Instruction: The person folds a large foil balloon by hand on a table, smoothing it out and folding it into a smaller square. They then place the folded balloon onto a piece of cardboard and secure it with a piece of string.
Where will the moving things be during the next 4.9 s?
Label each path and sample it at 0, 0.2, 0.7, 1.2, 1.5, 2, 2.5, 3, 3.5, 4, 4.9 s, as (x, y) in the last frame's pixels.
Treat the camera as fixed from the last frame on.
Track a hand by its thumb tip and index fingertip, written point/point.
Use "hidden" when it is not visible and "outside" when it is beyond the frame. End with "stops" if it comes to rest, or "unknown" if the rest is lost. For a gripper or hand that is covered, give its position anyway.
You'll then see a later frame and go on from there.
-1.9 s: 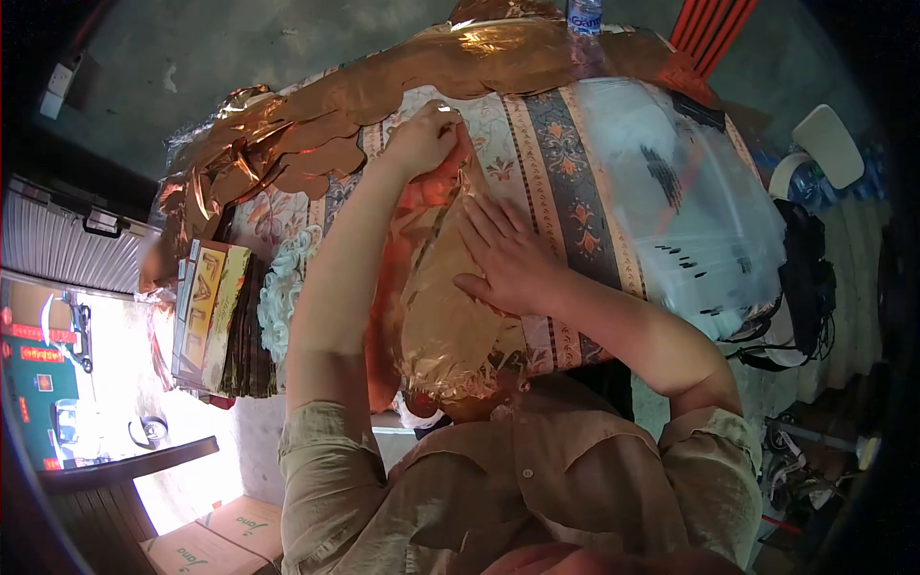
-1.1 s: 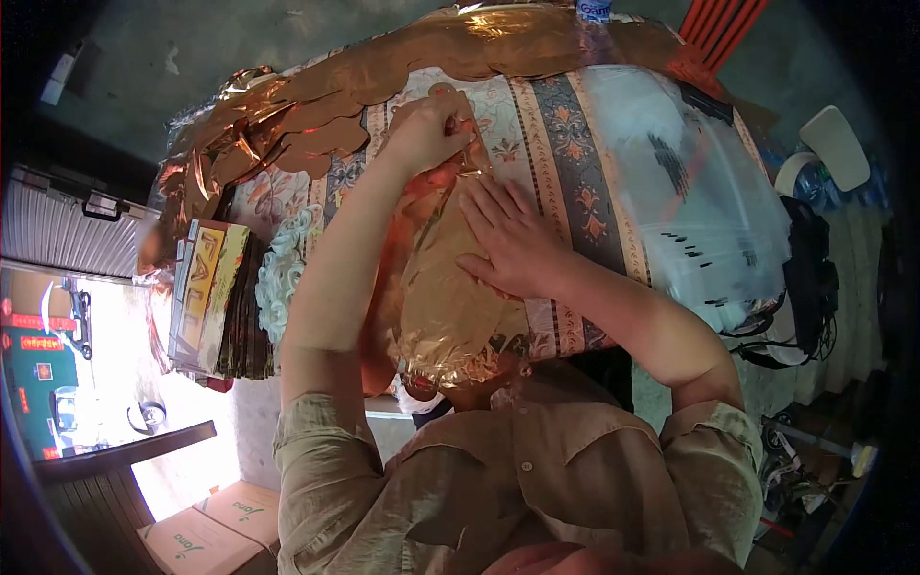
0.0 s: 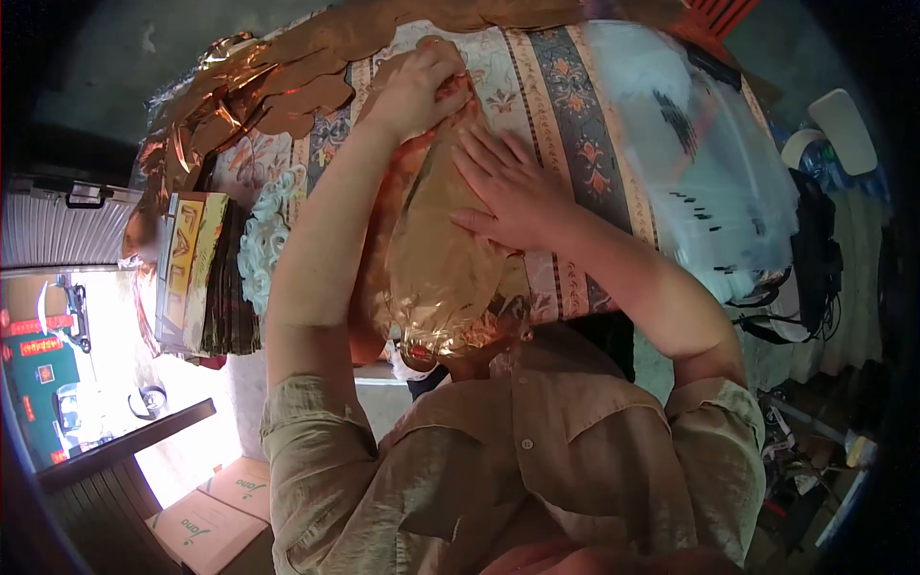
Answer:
gold foil balloon: (434, 223) (437, 224) (437, 222) (414, 221) (392, 240) (407, 239) (431, 213) (450, 222) stops
left hand: (463, 98)/(461, 69) (463, 100)/(460, 71) (450, 87)/(447, 73) (362, 157)/(354, 139) (315, 324)/(301, 330) (335, 344)/(324, 346) (485, 327)/(476, 300) (423, 238)/(413, 200) (416, 248)/(394, 181) (427, 221)/(406, 161) (426, 229)/(404, 160)
right hand: (457, 212)/(461, 145) (456, 212)/(459, 145) (456, 216)/(460, 144) (456, 220)/(457, 149) (455, 216)/(456, 143) (454, 217)/(457, 142) (472, 205)/(460, 146) (470, 209)/(458, 147) (487, 200)/(456, 146) (495, 188)/(454, 144) (457, 224)/(432, 166)

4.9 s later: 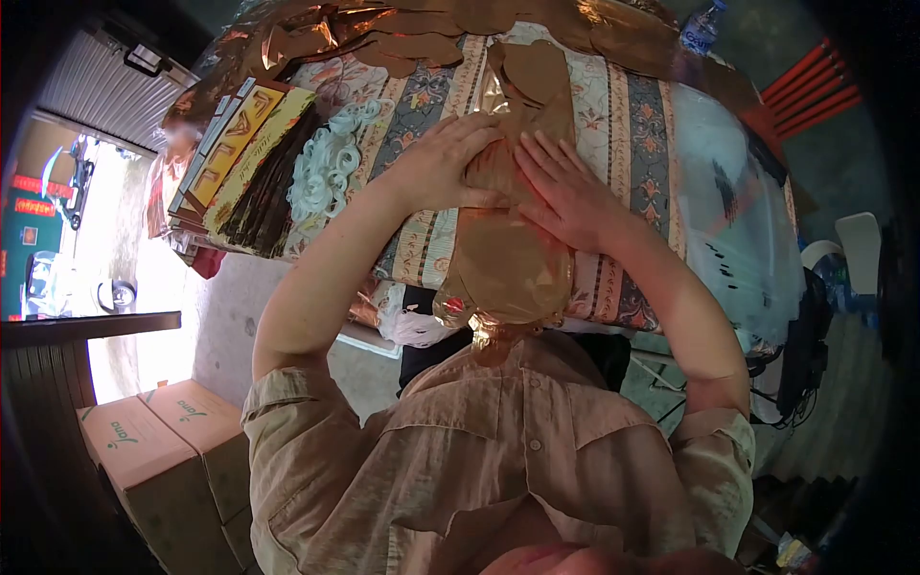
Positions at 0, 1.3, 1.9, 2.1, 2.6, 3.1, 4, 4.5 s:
gold foil balloon: (515, 198) (515, 263) (516, 244) (509, 176) (520, 171) stops
left hand: (495, 198)/(498, 132) (463, 299)/(481, 283) (456, 283)/(468, 269) (466, 233)/(463, 232) (484, 211)/(479, 206) (450, 220)/(454, 194) (479, 251)/(485, 235) (480, 252)/(485, 235)
right hand: (525, 204)/(521, 146) (570, 279)/(551, 217) (554, 285)/(533, 265) (545, 235)/(544, 226) (557, 200)/(571, 219) (556, 198)/(571, 219) (577, 217)/(580, 195) (573, 224)/(574, 188)

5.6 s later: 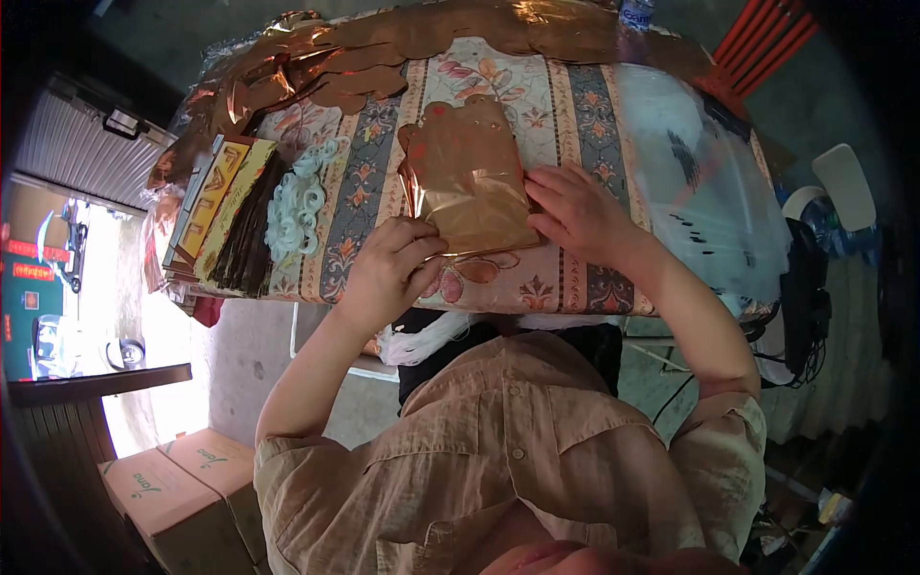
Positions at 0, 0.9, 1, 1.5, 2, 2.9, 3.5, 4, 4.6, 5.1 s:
left hand: (439, 262)/(441, 247) (439, 268)/(443, 249) (439, 272)/(449, 245) (444, 279)/(457, 243) (401, 233)/(409, 216) (432, 227)/(417, 175) (432, 230)/(415, 165) (435, 232)/(412, 164) (429, 227)/(424, 202) (435, 216)/(435, 193)
right hand: (536, 221)/(530, 187) (531, 223)/(531, 187) (531, 222)/(531, 187) (528, 217)/(530, 185) (525, 213)/(529, 181) (525, 214)/(529, 182) (517, 209)/(511, 160) (499, 229)/(492, 171) (500, 231)/(491, 173) unknown

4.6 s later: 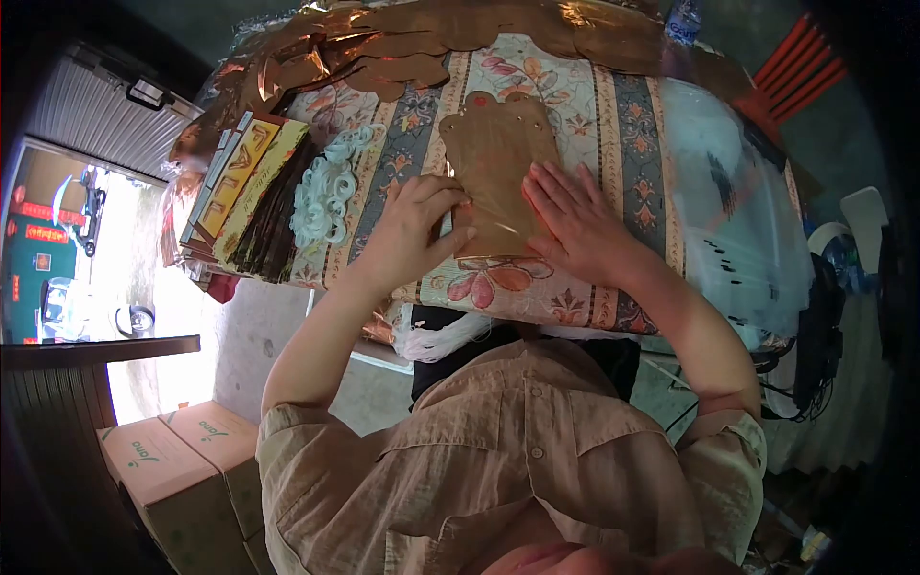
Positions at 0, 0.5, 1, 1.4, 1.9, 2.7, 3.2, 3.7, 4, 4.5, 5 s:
left hand: (465, 228)/(462, 202) (472, 218)/(474, 193) (462, 261)/(464, 247) (448, 207)/(447, 195) (464, 254)/(466, 238) (463, 183)/(446, 188) (462, 181)/(451, 182) (458, 161)/(441, 161) (466, 161)/(448, 166) (464, 154)/(450, 153) (466, 148)/(462, 144)

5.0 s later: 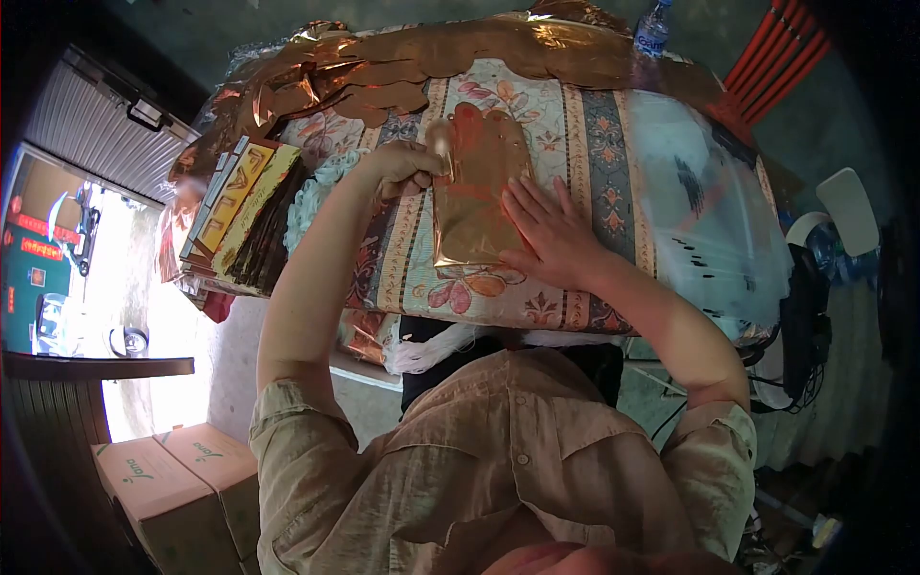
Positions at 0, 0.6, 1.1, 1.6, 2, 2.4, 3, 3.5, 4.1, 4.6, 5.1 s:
gold foil balloon: (480, 190) (487, 196) (487, 200) (488, 199) (491, 206) (491, 208) (495, 237) (494, 216) (495, 241) stops
left hand: (444, 167)/(440, 165) (441, 178)/(436, 164) (441, 189)/(425, 180) (438, 176)/(435, 179) (443, 195)/(437, 195) (443, 201)/(444, 194) (441, 210)/(442, 195) (441, 203)/(442, 190) (430, 224)/(451, 196) (463, 272)/(470, 247) (463, 273)/(470, 249)
right hand: (506, 254)/(510, 190) (526, 192)/(529, 165) (513, 159)/(520, 166) (518, 170)/(520, 172) (518, 176)/(522, 177) (520, 184)/(519, 178) (538, 197)/(531, 192) (531, 194)/(528, 188) (539, 210)/(532, 204) (544, 211)/(531, 201) (507, 211)/(501, 177)

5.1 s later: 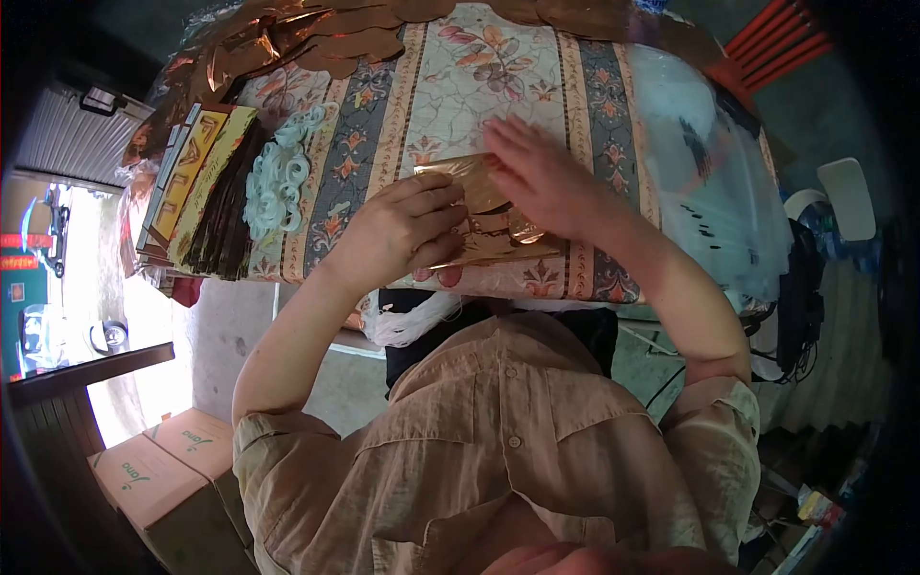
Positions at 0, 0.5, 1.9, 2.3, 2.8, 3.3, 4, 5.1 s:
gold foil balloon: (489, 210) (476, 211) (480, 262) (479, 259) (445, 141) (492, 126) (505, 106) (508, 108)
left hand: (452, 241)/(459, 213) (443, 244)/(459, 205) (434, 302)/(447, 239) (421, 271)/(445, 244) (401, 194)/(410, 192) (444, 161)/(463, 160) (474, 181)/(471, 162) (178, 160)/(175, 170)
right hand: (502, 168)/(493, 130) (494, 204)/(493, 144) (492, 261)/(488, 187) (488, 257)/(489, 184) (567, 153)/(531, 136) (536, 147)/(523, 150) (548, 140)/(538, 139) (555, 134)/(545, 133)

